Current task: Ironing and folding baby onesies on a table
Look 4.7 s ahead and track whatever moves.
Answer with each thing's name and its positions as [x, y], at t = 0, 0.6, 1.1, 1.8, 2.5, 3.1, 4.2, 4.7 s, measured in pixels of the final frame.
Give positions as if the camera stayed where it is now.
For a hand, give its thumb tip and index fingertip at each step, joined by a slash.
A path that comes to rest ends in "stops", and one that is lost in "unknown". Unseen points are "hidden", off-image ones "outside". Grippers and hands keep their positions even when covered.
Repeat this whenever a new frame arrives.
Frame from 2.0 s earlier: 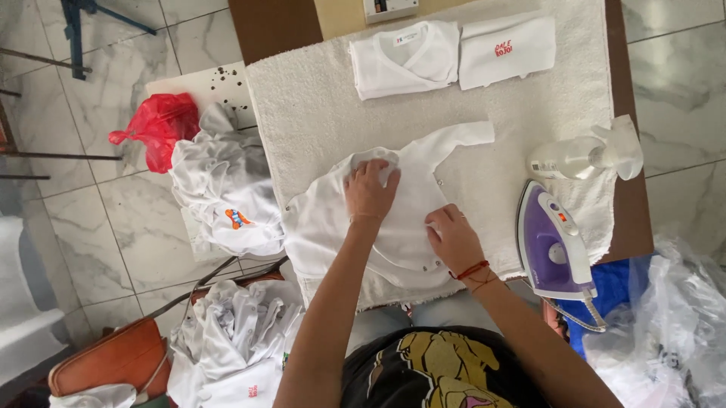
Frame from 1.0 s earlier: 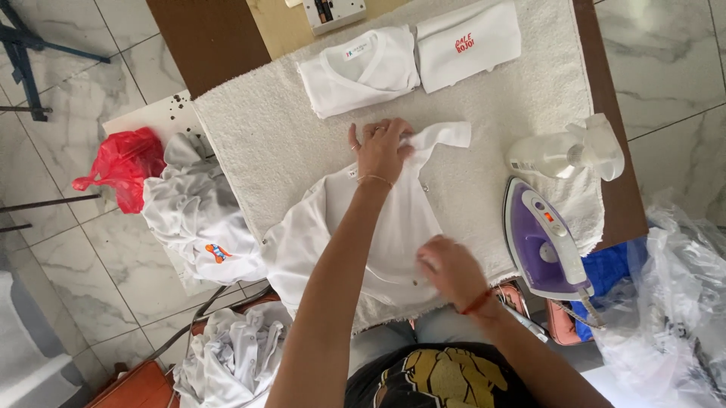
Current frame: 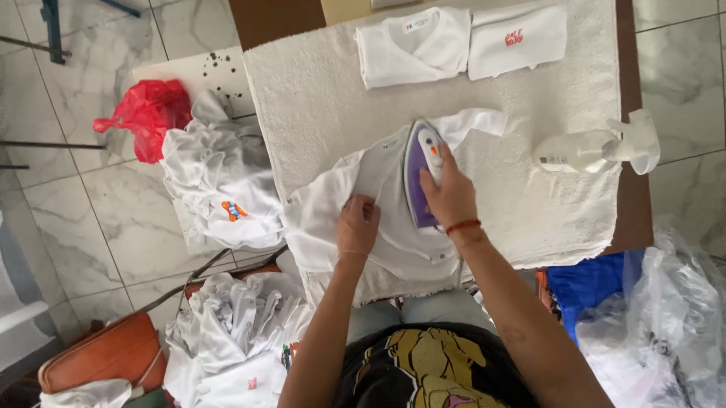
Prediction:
white baby onesie with teddy bear print: [395, 206] [391, 210] [391, 207] [393, 203] [394, 197] [406, 208] [403, 220] [410, 206]
purple and white steam iron: [427, 176] [411, 211] [423, 206] [406, 221] [398, 211] [481, 231] [542, 237] [542, 237]
left hand: [376, 213]/[370, 209] [373, 215]/[368, 211] [352, 225]/[348, 224] [353, 226]/[350, 224] [353, 225]/[350, 223] [334, 236]/[330, 233] [340, 256]/[333, 262] [406, 271]/[406, 266]
right hand: [415, 179]/[433, 152] [406, 204]/[426, 177] [411, 210]/[423, 176] [399, 224]/[415, 190] [396, 206]/[420, 182] [468, 220]/[476, 192] [520, 197]/[516, 179] [442, 218]/[452, 203]

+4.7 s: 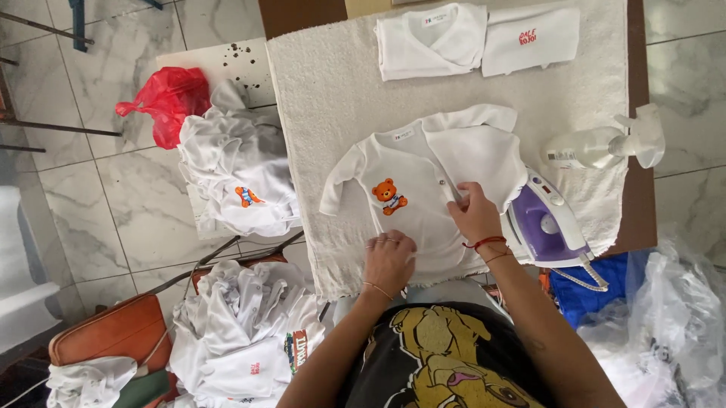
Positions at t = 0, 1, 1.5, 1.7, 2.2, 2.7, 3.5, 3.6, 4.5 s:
purple and white steam iron: [546, 221] [546, 221] [546, 220] [532, 239] [398, 199] [380, 211] [387, 192] [400, 196] [381, 218]
left hand: [412, 254]/[413, 249] [395, 209]/[394, 203] [444, 216]/[459, 205] [418, 245]/[441, 246] [358, 160]/[345, 158] [343, 147]/[336, 153] stops
right hand: [451, 203]/[461, 189] [506, 229]/[508, 215] [549, 220]/[566, 200] [530, 239]/[545, 213] [395, 201]/[399, 171] [377, 213]/[384, 185] [387, 195]/[392, 168] [399, 198]/[404, 171] [378, 225]/[380, 197]

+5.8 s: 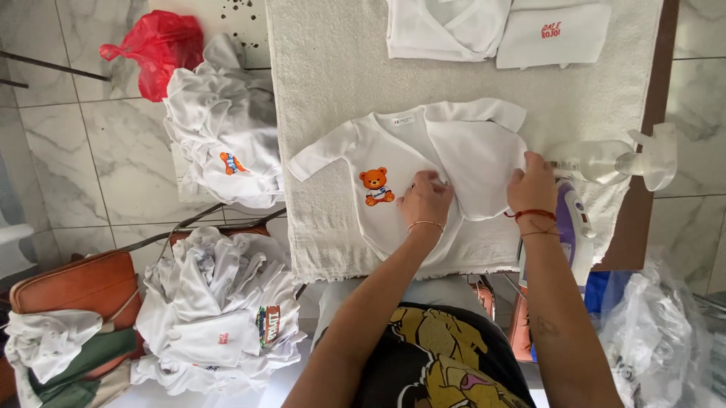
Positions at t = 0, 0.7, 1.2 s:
white baby onesie with teddy bear print: [414, 179] [397, 182] [390, 185]
left hand: [449, 189]/[435, 182] [303, 210]/[298, 212] [303, 202]/[301, 193]
right hand: [520, 173]/[527, 157] [407, 212]/[414, 201] [386, 177]/[365, 167]

